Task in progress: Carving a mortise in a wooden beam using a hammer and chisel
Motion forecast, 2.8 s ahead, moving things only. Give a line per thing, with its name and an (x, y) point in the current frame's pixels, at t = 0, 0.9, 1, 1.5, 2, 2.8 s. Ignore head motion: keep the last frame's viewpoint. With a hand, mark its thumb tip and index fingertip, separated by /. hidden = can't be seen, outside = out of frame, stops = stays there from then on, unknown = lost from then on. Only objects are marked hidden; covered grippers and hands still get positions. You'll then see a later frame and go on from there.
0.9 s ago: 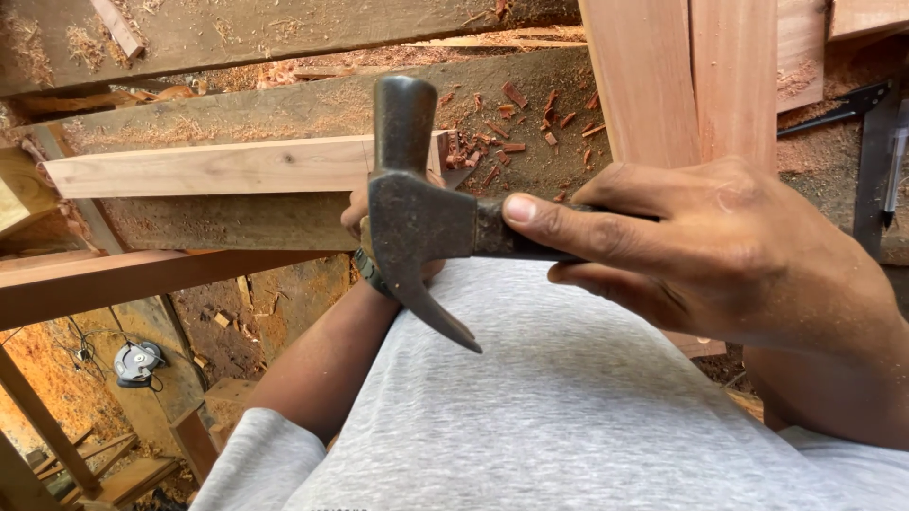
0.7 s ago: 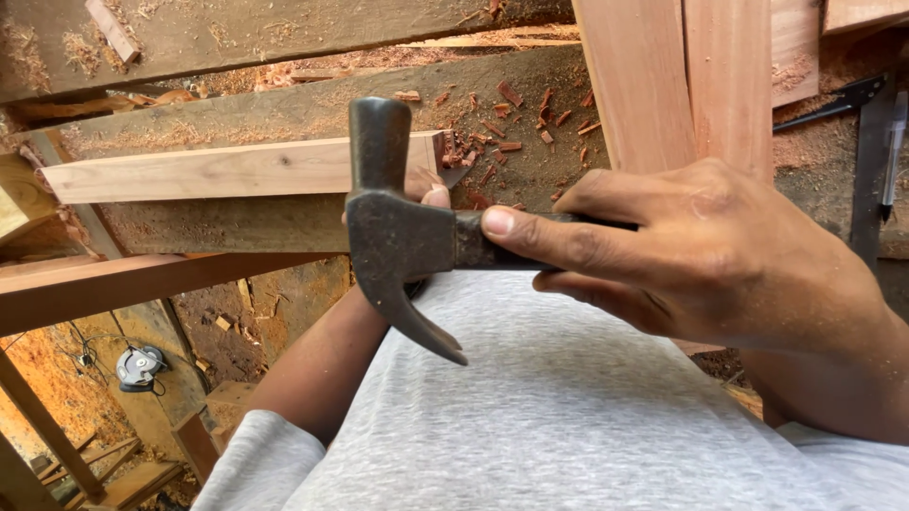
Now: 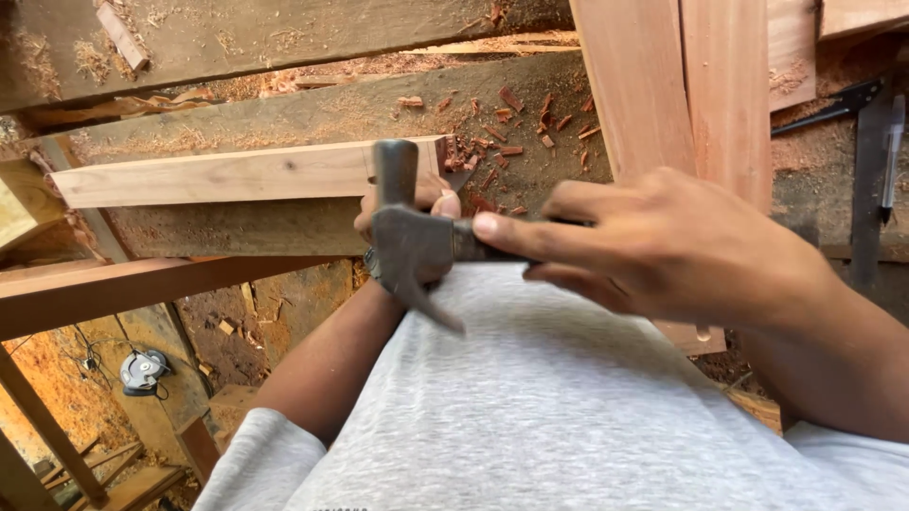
claw hammer with dark handle: (466, 240) (548, 201) (606, 191) (601, 152) (400, 249) (519, 166)
wooden-handled chisel: (450, 186) (416, 130) (410, 121) (382, 163) (405, 197) hidden
left hand: (369, 162)/(377, 213) (545, 138)/(531, 128) (484, 98)/(458, 86) (374, 138)/(375, 142) (412, 196)/(416, 214) (493, 194)/(481, 175)
right hand: (547, 282)/(490, 229) (591, 256)/(572, 181) (627, 252)/(631, 172) (630, 215)/(632, 125) (503, 263)/(425, 225) (556, 237)/(546, 148)

